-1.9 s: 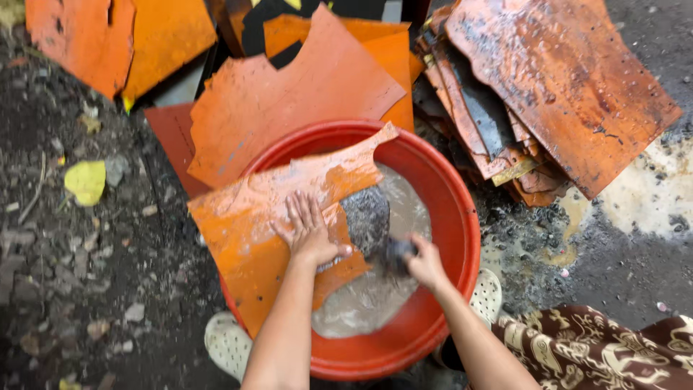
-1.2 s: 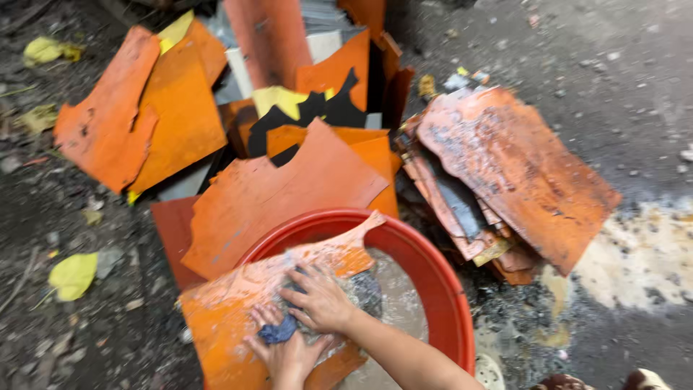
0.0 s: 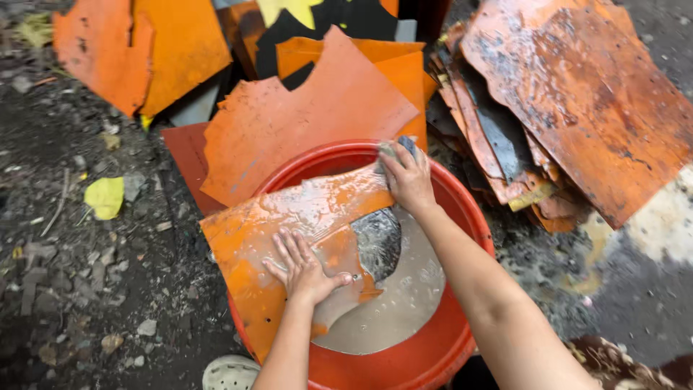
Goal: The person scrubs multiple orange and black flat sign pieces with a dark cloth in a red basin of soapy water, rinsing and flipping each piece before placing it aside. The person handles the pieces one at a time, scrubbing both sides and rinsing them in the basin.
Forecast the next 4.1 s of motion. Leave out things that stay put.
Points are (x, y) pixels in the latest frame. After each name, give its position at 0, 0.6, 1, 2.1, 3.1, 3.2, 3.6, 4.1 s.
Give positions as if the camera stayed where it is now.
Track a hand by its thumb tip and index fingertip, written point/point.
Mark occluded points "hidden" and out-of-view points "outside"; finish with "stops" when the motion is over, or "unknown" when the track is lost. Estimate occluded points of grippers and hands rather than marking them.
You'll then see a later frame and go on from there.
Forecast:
orange sheet with narrow tab: (290, 244) (287, 235) (291, 240) (302, 230) (341, 216) (337, 219) (349, 217) (352, 203)
dark blue cloth: (401, 152) (360, 173) (438, 219) (390, 245) (383, 219) (398, 222) (413, 233) (398, 240)
left hand: (350, 279)/(289, 229) (347, 276)/(292, 224) (344, 274)/(293, 226) (264, 297)/(235, 302) (312, 277)/(269, 255) (312, 275)/(271, 255) (287, 258)/(271, 256) (268, 275)/(245, 271)
right hand: (388, 167)/(384, 149) (354, 197)/(344, 184) (435, 220)/(433, 204) (399, 312)/(386, 271) (339, 285)/(335, 261) (372, 261)/(373, 238) (411, 253)/(424, 234) (413, 234)/(409, 231)

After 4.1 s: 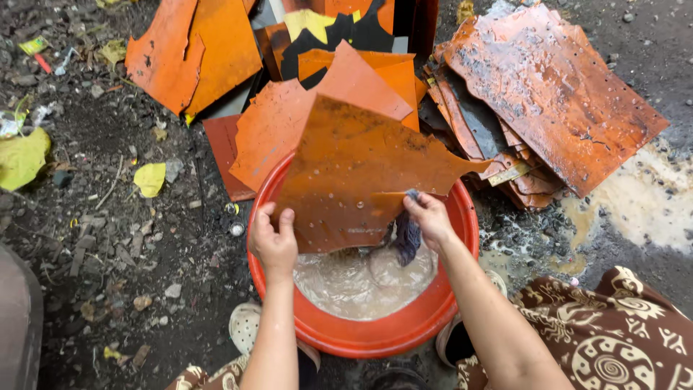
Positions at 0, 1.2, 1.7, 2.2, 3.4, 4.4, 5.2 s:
orange sheet with narrow tab: (357, 177) (319, 177) (301, 113) (257, 124) stops
dark blue cloth: (407, 233) (406, 253) (406, 253) (406, 253) (406, 253) (406, 253) (396, 215)
dirty orange sheet with rounded lobe: (554, 95) (554, 95) (554, 95) (560, 97) (501, 153) (363, 171) (351, 164)
left hand: (290, 209)/(274, 208) (249, 229)/(243, 234) (252, 135)/(214, 105) (312, 226)/(302, 206) (444, 188)/(419, 180) (392, 220)/(387, 223) (356, 228)/(340, 198)
right hand: (407, 199)/(405, 198) (384, 182)/(371, 179) (386, 100)/(386, 103) (587, 179)/(594, 178) (485, 230)/(491, 223) (430, 225)/(435, 215) (402, 203)/(400, 184)

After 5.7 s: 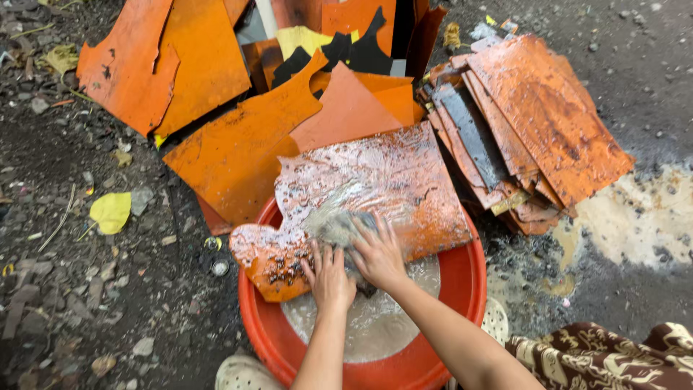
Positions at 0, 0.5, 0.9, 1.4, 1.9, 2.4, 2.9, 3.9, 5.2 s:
dark blue cloth: (349, 227) (355, 239) (338, 235) (351, 244) (358, 246) (421, 232) (406, 242) (344, 216) (418, 231)
dirty orange sheet with rounded lobe: (357, 204) (359, 196) (364, 194) (372, 193) (391, 199) (386, 223) (392, 219) (400, 219) (403, 214)
left hand: (356, 281)/(341, 245) (355, 275)/(340, 242) (353, 277)/(341, 243) (357, 273)/(344, 240) (363, 279)/(349, 245) (378, 290)/(364, 238) (377, 289)/(365, 235) (374, 291)/(364, 241) (382, 279)/(361, 228)
right hand: (355, 252)/(353, 233) (362, 245)/(365, 239) (356, 240)/(348, 222) (371, 250)/(355, 234) (378, 256)/(370, 238) (443, 231)/(438, 218) (420, 240)/(416, 219) (359, 225)/(355, 205) (423, 237)/(437, 220)

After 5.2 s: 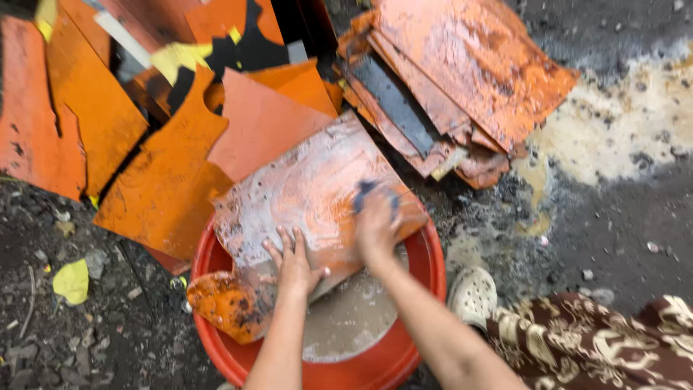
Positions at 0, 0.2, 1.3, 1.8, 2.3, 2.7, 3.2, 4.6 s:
dark blue cloth: (371, 199) (349, 221) (348, 230) (350, 222) (371, 198) (320, 104) (336, 144) (326, 222)
dirty orange sheet with rounded lobe: (309, 211) (310, 208) (306, 211) (301, 207) (306, 208) (291, 208) (298, 198) (317, 178)
left hand: (329, 269)/(295, 223) (326, 268)/(293, 221) (324, 272)/(286, 230) (338, 263)/(304, 213) (352, 269)/(313, 211) (353, 262)/(316, 209) (347, 264)/(322, 201) (276, 284)/(263, 284)
right hand: (365, 212)/(375, 190) (355, 234)/(351, 212) (354, 247)/(343, 229) (354, 251)/(351, 224) (376, 208)/(371, 184) (320, 128)/(317, 101) (343, 156)/(328, 139) (348, 231)/(335, 217)

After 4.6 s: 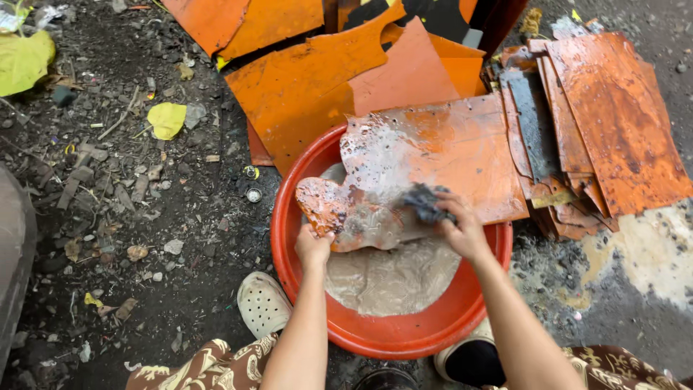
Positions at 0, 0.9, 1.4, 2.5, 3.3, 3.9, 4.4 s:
dark blue cloth: (427, 204) (366, 208) (386, 184) (397, 105) (391, 164) (413, 192) (412, 220)
dirty orange sheet with rounded lobe: (422, 168) (445, 161) (447, 154) (462, 150) (465, 152) (461, 165) (466, 170)
left hand: (333, 236)/(320, 229) (357, 230)/(347, 223) (365, 225)/(335, 211) (397, 229)/(344, 185) (399, 227)/(348, 183) (393, 234)/(346, 188) (385, 233)/(338, 199)
right hand: (442, 222)/(437, 204) (374, 221)/(368, 204) (383, 208)/(381, 185) (410, 119)/(404, 107) (400, 186)/(390, 162) (417, 204)/(410, 189) (421, 236)/(409, 218)

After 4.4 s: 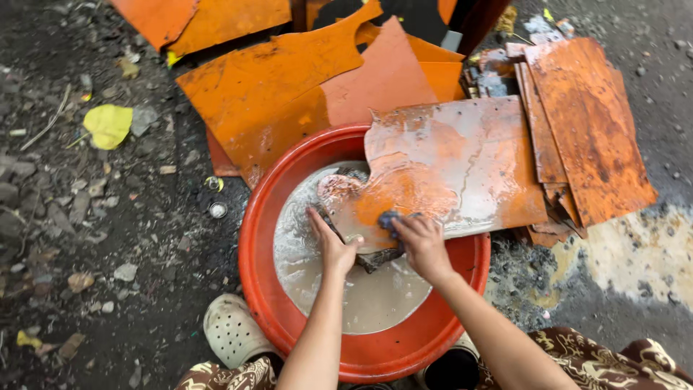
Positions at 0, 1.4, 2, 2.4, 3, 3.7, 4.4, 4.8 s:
dark blue cloth: (391, 223) (319, 171) (334, 216) (385, 207) (393, 212) (340, 207) (419, 223) (373, 154)
left hand: (363, 236)/(312, 202) (362, 241)/(321, 208) (361, 245)/(322, 212) (355, 240)/(319, 209) (333, 227)/(322, 212) (329, 230)/(323, 213) (332, 226)/(314, 198) (337, 222)/(318, 194)
right hand: (400, 240)/(388, 221) (325, 182)/(319, 166) (349, 223)/(335, 209) (346, 206)/(344, 190) (390, 220)/(394, 191) (342, 223)/(346, 206) (425, 226)/(430, 218) (381, 156)/(381, 142)

